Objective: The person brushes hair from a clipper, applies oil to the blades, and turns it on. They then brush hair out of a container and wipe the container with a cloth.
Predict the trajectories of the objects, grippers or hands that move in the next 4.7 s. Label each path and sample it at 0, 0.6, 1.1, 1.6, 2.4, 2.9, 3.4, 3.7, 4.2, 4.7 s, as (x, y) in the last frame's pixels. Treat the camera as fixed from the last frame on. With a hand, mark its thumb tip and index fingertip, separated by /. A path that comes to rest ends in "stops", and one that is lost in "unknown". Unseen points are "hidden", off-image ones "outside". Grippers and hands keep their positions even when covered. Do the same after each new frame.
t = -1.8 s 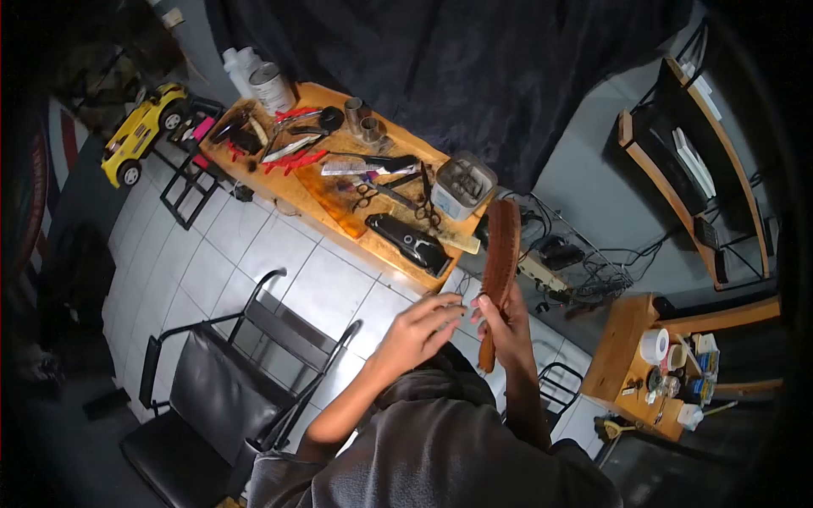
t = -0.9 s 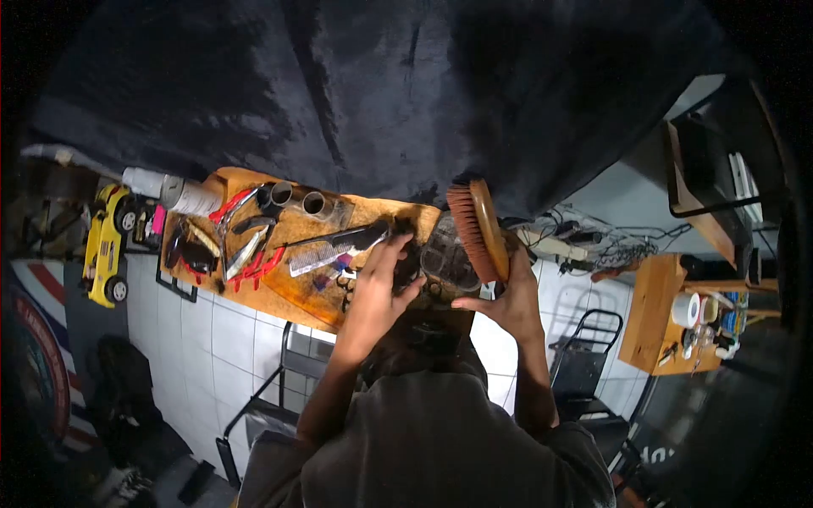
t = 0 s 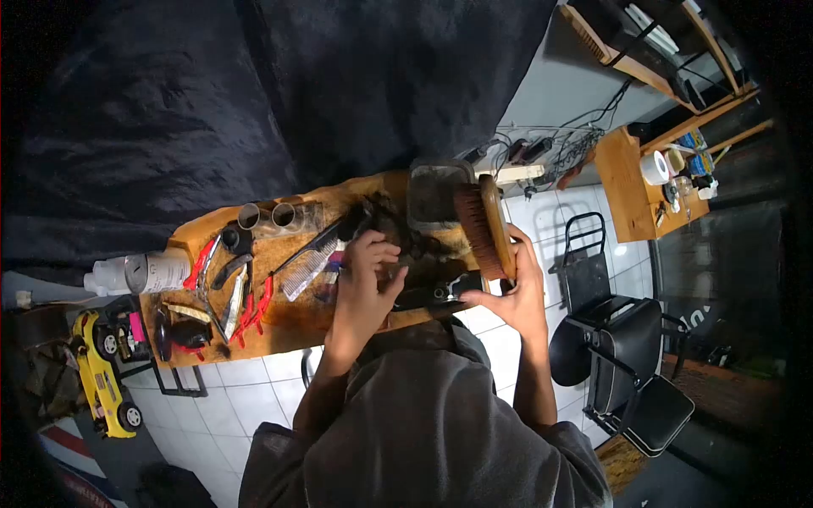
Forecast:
wooden brush with brown bristles: (490, 231) (470, 257) (444, 267) (460, 255) (344, 251) (318, 344) (306, 381) (329, 252) (297, 272) (286, 345)
black cordless hair clipper: (434, 292) (434, 292) (434, 292) (434, 292) (316, 284) (309, 286) (305, 300) (310, 317) (298, 309) (300, 288)
left hand: (405, 271)/(383, 237) (420, 317)/(407, 275) (411, 311)/(406, 279) (389, 314)/(366, 288) (267, 304)/(298, 273) (269, 310)/(297, 287) (256, 315)/(284, 301) (255, 322)/(283, 319) (242, 317)/(267, 303) (249, 293)/(279, 288)
right hand: (462, 296)/(497, 246) (464, 312)/(491, 274) (460, 313)/(470, 269) (439, 307)/(460, 269) (361, 299)/(380, 283) (356, 368)/(360, 337) (344, 392)/(337, 355) (347, 284)/(363, 263) (321, 307)/(331, 287) (318, 362)/(321, 325)

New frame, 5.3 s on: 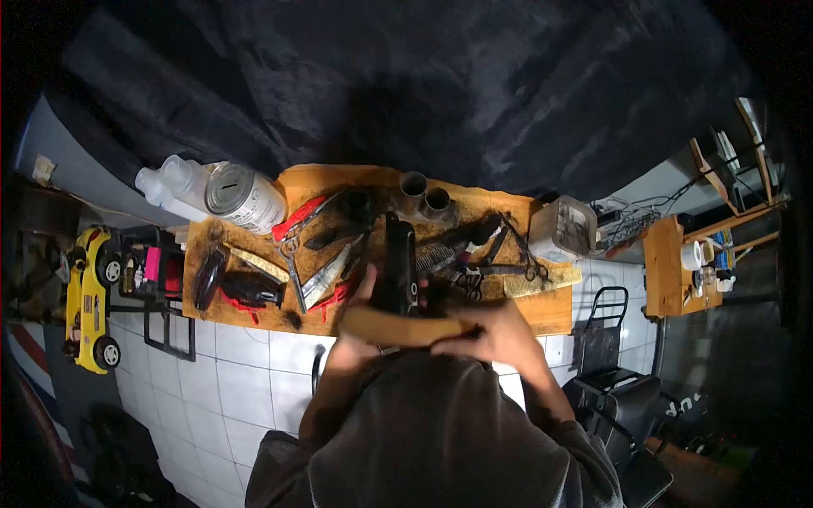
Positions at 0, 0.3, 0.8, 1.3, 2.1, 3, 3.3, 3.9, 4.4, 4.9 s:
wooden brush with brown bristles: (404, 329) (470, 218) (457, 238) (404, 324) (474, 213) (402, 356) (465, 232) (477, 222) (465, 228) (427, 292)
black cordless hair clipper: (400, 277) (404, 295) (405, 293) (402, 268) (417, 307) (401, 280) (406, 296) (413, 292) (412, 290) (408, 282)
left hand: (365, 264)/(413, 273) (389, 282)/(424, 286) (385, 270)/(429, 279) (375, 254)/(407, 259) (393, 291)/(419, 278) (392, 279)/(404, 268) (387, 272)/(416, 273) (395, 283)/(415, 265) (400, 286)/(420, 278) (391, 274)/(420, 279)
right hand: (443, 348)/(452, 314) (478, 255)/(494, 243) (466, 276)/(489, 268) (433, 347)/(452, 311) (481, 258)/(501, 250) (442, 360)/(459, 321) (470, 282)/(493, 269) (479, 265)/(501, 258) (474, 274)/(493, 263) (457, 321)/(473, 291)

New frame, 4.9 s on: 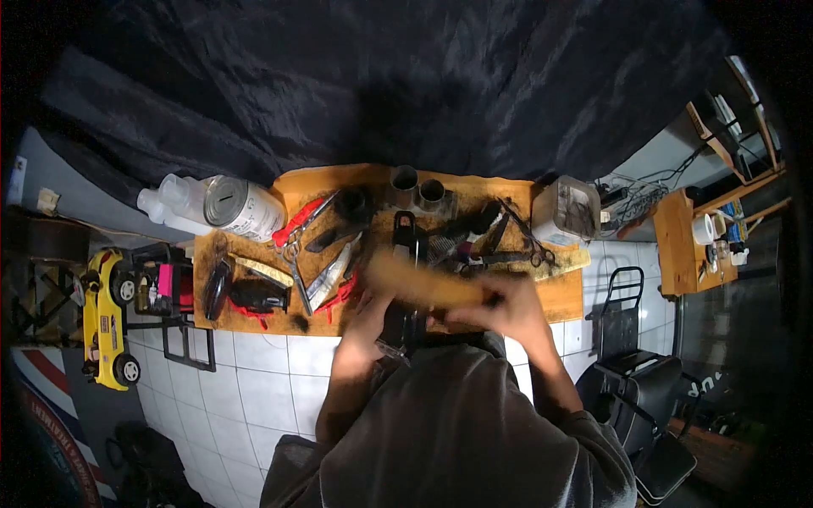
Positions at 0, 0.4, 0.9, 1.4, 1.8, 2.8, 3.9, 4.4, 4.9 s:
wooden brush with brown bristles: (426, 286) (411, 323) (450, 230) (440, 211) (410, 283) (434, 250) (466, 204) (425, 254) (402, 323)
black cordless hair clipper: (405, 277) (396, 268) (381, 275) (404, 275) (409, 260) (397, 280) (420, 288) (396, 293) (395, 269)
left hand: (387, 271)/(419, 273) (369, 254)/(405, 249) (351, 248)/(389, 242) (377, 253)/(408, 255) (356, 262)/(393, 248) (365, 256)/(404, 246) (396, 275)/(429, 255) (369, 271)/(412, 254) (373, 260)/(399, 255)
right hand: (458, 313)/(473, 282) (447, 340)/(460, 301) (476, 283)/(484, 245) (460, 279)/(468, 229) (458, 321)/(454, 280) (463, 301)/(468, 252) (486, 261)/(496, 224) (462, 300)/(464, 264) (450, 349)/(437, 309)

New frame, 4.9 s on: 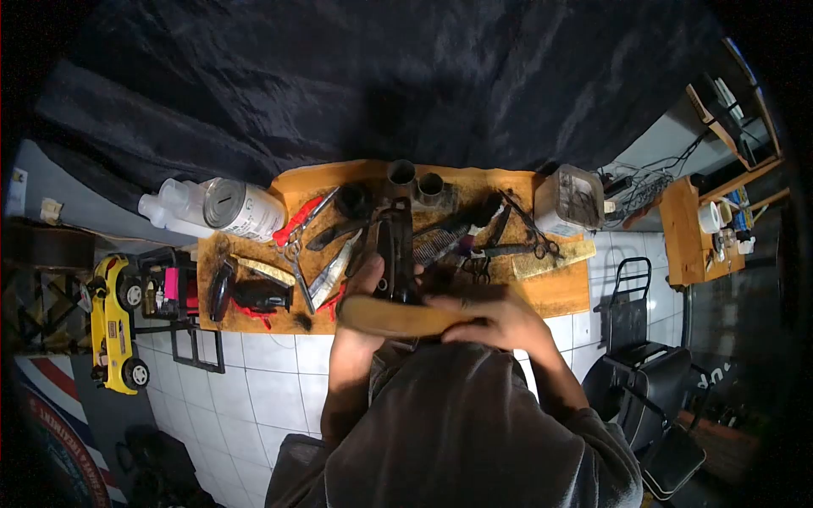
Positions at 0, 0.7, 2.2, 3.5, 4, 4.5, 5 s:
wooden brush with brown bristles: (401, 319) (424, 257) (475, 195) (480, 183) (432, 278) (401, 320) (424, 289)
black cordless hair clipper: (394, 264) (408, 299) (408, 284) (424, 279) (416, 273) (384, 257) (393, 256)
left hand: (371, 256)/(398, 250) (393, 255)/(418, 259) (392, 259)/(424, 245) (402, 264)/(426, 246) (405, 260)/(421, 249) (355, 244)/(391, 230) (371, 251)/(403, 244)
right hand: (451, 344)/(437, 304) (457, 298)/(456, 259) (490, 248)/(506, 204) (492, 232)/(508, 196) (471, 308)/(464, 269) (457, 353)/(447, 303) (466, 330)/(461, 287)

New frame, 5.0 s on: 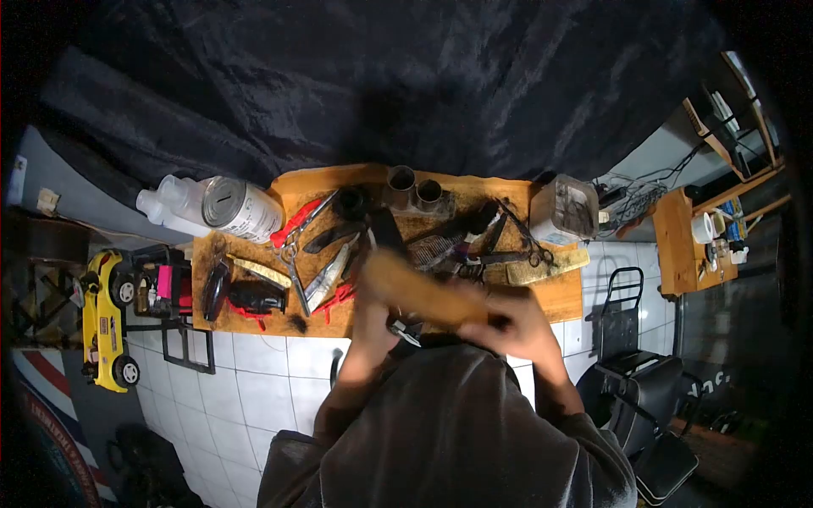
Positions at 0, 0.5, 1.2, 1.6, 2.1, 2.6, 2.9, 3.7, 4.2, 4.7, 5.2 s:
wooden brush with brown bristles: (422, 293) (477, 195) (474, 200) (410, 304) (391, 329) (414, 333) (479, 241) (573, 223) (586, 278) (589, 304) (596, 276)
black cordless hair clipper: (391, 260) (423, 286) (424, 278) (391, 243) (396, 251) (397, 255) (440, 299) (525, 271) (566, 277) (565, 271) (577, 283)
left hand: (370, 254)/(402, 249) (411, 269)/(438, 257) (396, 251)/(437, 246) (352, 235)/(394, 216) (360, 235)/(401, 216) (369, 241)/(405, 231) (418, 280)/(443, 272) (521, 266)/(535, 245) (539, 258)/(563, 260) (563, 273)/(565, 257) (587, 298)/(581, 269)
right hand: (462, 334)/(458, 292) (491, 256)/(505, 217) (489, 256)/(504, 216) (445, 335)/(448, 288) (443, 347)/(436, 309) (459, 351)/(454, 304) (498, 291)/(509, 249) (583, 278)/(590, 243) (605, 305)/(606, 271) (611, 311)/(610, 272) (614, 290)/(617, 249)

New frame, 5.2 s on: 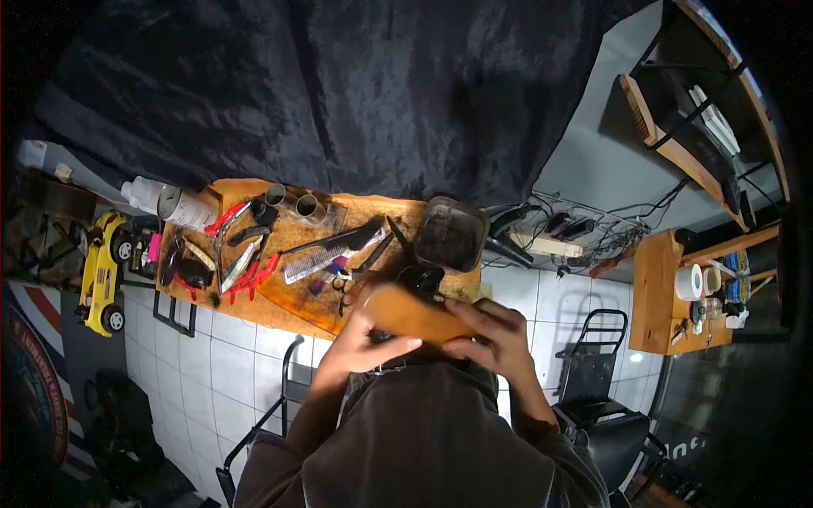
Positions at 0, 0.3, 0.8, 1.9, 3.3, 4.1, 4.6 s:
wooden brush with brown bristles: (420, 319) (467, 296) (465, 239) (414, 295) (407, 329) (446, 277) (477, 266)
black cordless hair clipper: (404, 320) (399, 335) (396, 323) (395, 286) (402, 280) (410, 319) (389, 296)
left hand: (414, 339)/(417, 306) (398, 358)/(404, 308) (397, 341)/(412, 297) (377, 266)/(395, 254) (373, 272)/(409, 276) (428, 349)/(431, 291) (369, 277)/(392, 256)
right hand: (453, 340)/(460, 292) (497, 335)/(493, 292) (469, 311)/(472, 265) (440, 336)/(451, 288) (443, 352)/(441, 308) (472, 324)/(479, 278) (461, 325)/(469, 292)

